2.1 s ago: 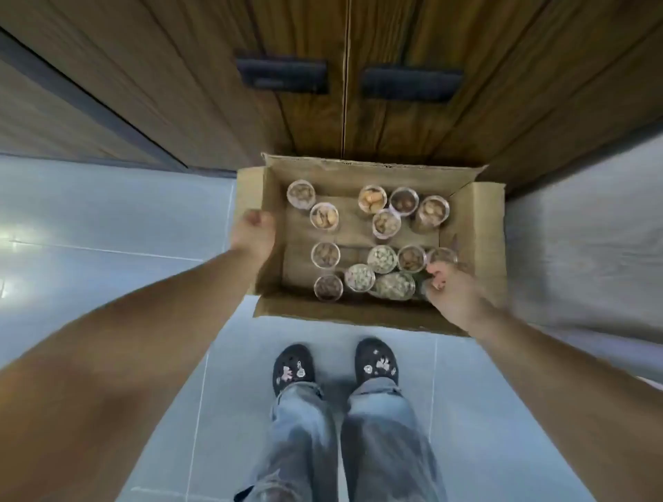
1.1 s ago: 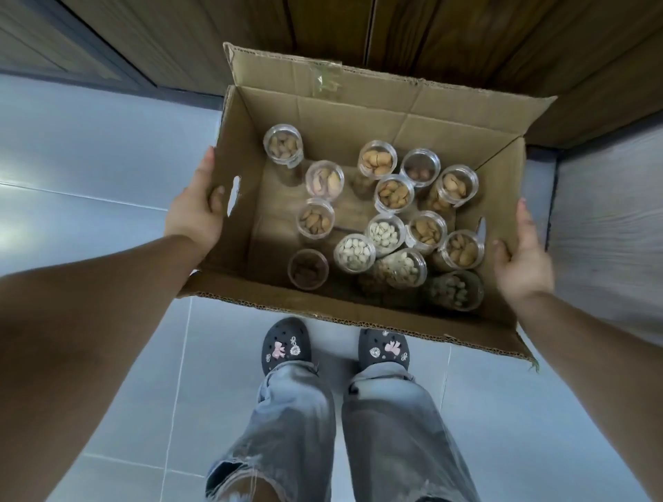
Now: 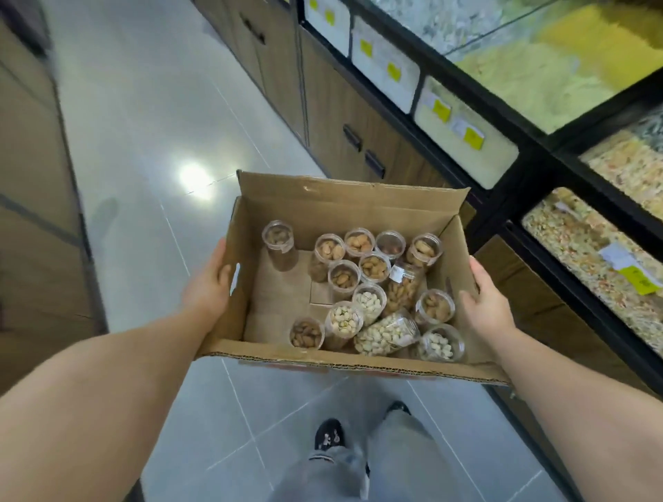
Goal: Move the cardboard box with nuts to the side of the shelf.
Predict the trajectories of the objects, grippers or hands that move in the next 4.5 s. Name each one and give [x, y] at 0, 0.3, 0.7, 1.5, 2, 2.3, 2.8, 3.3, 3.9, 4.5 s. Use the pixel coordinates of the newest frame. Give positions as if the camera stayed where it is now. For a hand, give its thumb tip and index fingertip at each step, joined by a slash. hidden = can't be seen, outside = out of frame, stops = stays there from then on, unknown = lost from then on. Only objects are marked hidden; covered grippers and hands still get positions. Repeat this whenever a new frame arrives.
open cardboard box: [350, 279] [295, 225] [221, 155] [105, 48] [78, 6] outside outside outside outside [73, 47]
left hand: [226, 264]/[224, 236] [178, 234]/[172, 212] [115, 185]/[99, 170] [13, 61]/outside outside outside outside outside outside [68, 62]/[59, 67]
right hand: [463, 289]/[470, 254] [389, 212]/[387, 185] [295, 123]/[287, 103] [171, 30]/[165, 16] outside outside outside outside outside [75, 29]/[64, 30]

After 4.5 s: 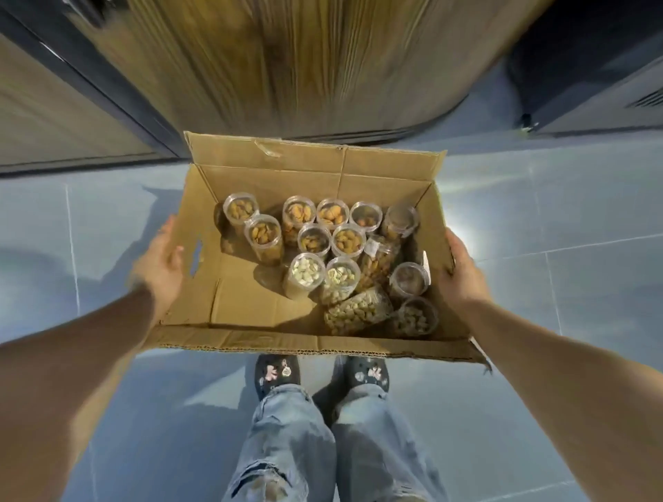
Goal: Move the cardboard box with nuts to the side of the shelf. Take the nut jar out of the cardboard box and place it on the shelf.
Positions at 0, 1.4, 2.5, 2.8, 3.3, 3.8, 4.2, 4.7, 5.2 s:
open cardboard box: [314, 254] [318, 230] stops
clear jar of pistachios: [304, 276] [316, 244] hidden hidden hidden hidden hidden hidden hidden
clear jar of pistachios: [338, 282] [343, 248] hidden hidden hidden hidden hidden hidden hidden
left hand: [179, 244]/[172, 212] [322, 257]/[305, 229] unknown
right hand: [441, 264]/[444, 225] [340, 263]/[353, 229] unknown

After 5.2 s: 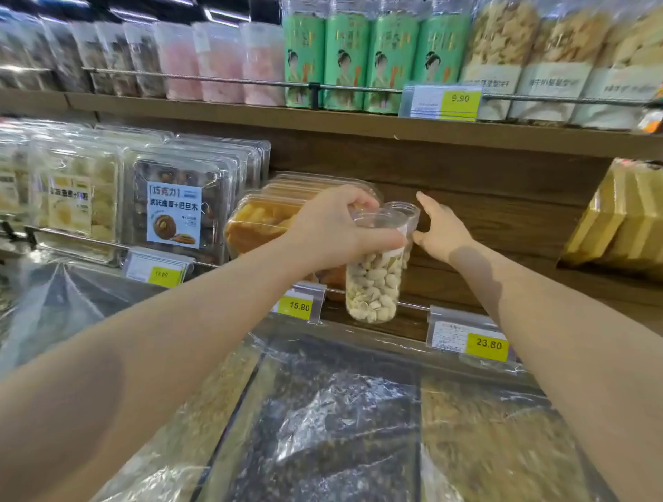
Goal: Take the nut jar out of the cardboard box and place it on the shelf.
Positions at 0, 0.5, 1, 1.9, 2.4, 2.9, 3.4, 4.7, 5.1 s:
clear jar of pistachios: [375, 269] [398, 271] [405, 291] stops
left hand: [405, 235]/[382, 205] [446, 249]/[412, 221] [461, 263]/[441, 252] unknown
right hand: [411, 233]/[417, 194] [483, 251]/[478, 228] [504, 273]/[500, 253] unknown

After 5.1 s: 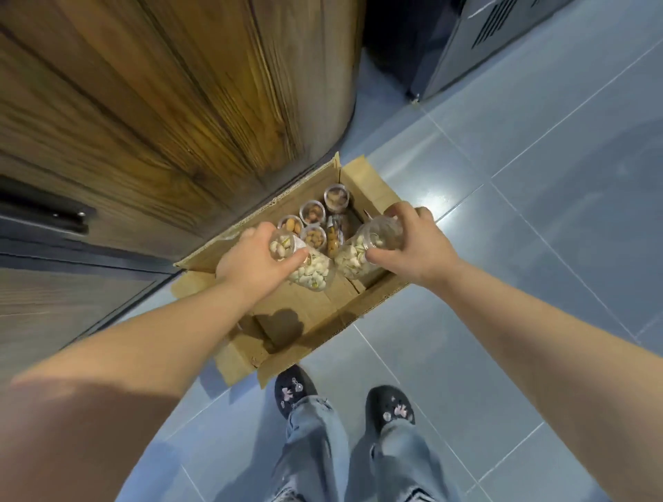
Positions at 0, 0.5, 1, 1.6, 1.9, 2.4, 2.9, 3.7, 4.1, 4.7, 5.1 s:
clear jar of pistachios: [301, 261] outside hidden hidden hidden hidden hidden hidden hidden hidden hidden
clear jar of pistachios: [368, 247] outside hidden hidden hidden hidden hidden hidden hidden hidden hidden

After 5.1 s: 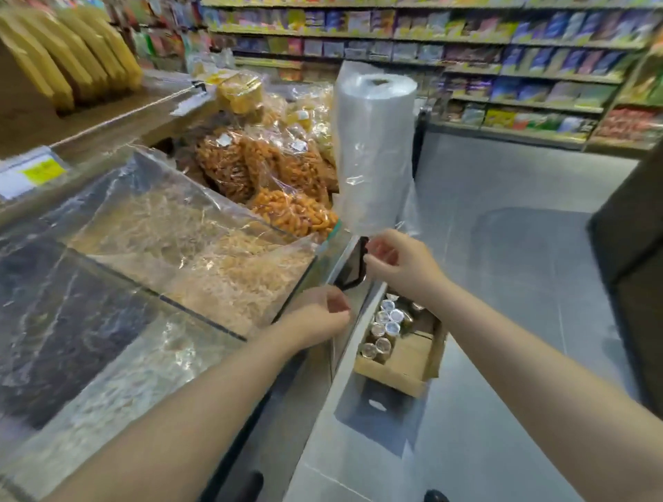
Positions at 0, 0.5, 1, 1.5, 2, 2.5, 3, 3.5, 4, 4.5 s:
clear jar of almonds: hidden hidden [393, 329] [393, 329] [393, 329] [395, 329] [419, 311] [461, 317] [409, 414] [158, 304]
clear jar of almonds: hidden hidden [398, 316] [398, 316] [398, 316] [399, 316] [434, 284] [472, 271] [442, 338] [240, 242]
left hand: [352, 312]/[351, 311] [519, 331]/[516, 330] [484, 295]/[483, 296] [431, 297]/[423, 301] [408, 324]/[389, 322] [402, 328]/[384, 324] [425, 305]/[406, 305] [461, 301]/[437, 310] [412, 377]/[360, 396] [156, 250]/[64, 260]
right hand: [365, 256]/[367, 250] [541, 282]/[539, 278] [506, 269]/[502, 268] [456, 274]/[454, 272] [413, 312]/[404, 305] [402, 323]/[391, 310] [439, 293]/[427, 280] [481, 282]/[457, 267] [450, 351]/[406, 318] [225, 239]/[203, 193]

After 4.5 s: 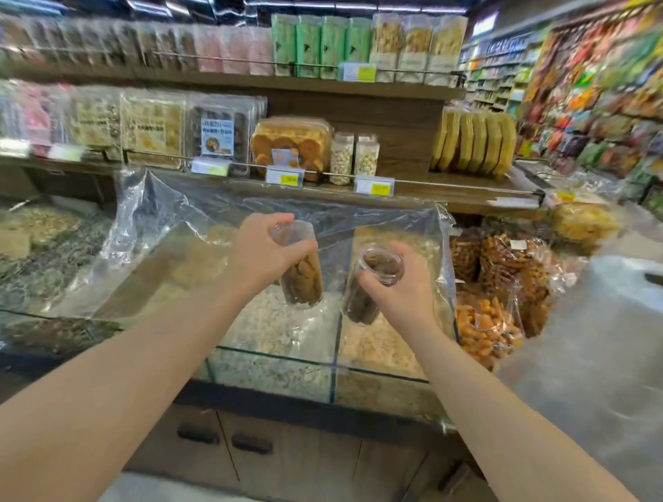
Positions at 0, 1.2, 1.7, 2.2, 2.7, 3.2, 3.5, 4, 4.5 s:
clear jar of almonds: [298, 264] [363, 155] [389, 139] [391, 161] [390, 160] [390, 160] hidden hidden hidden
clear jar of almonds: [371, 285] [392, 148] [390, 146] [389, 143] [389, 143] [389, 143] hidden hidden hidden
left hand: [317, 239]/[296, 215] [377, 135]/[370, 129] [403, 121]/[398, 114] [404, 151]/[398, 147] [401, 177]/[399, 176] [387, 333]/[385, 330] outside outside outside
right hand: [358, 271]/[386, 242] [382, 135]/[389, 131] [404, 140]/[410, 122] [425, 149]/[427, 135] [419, 158]/[424, 153] [417, 324]/[427, 328] outside outside outside

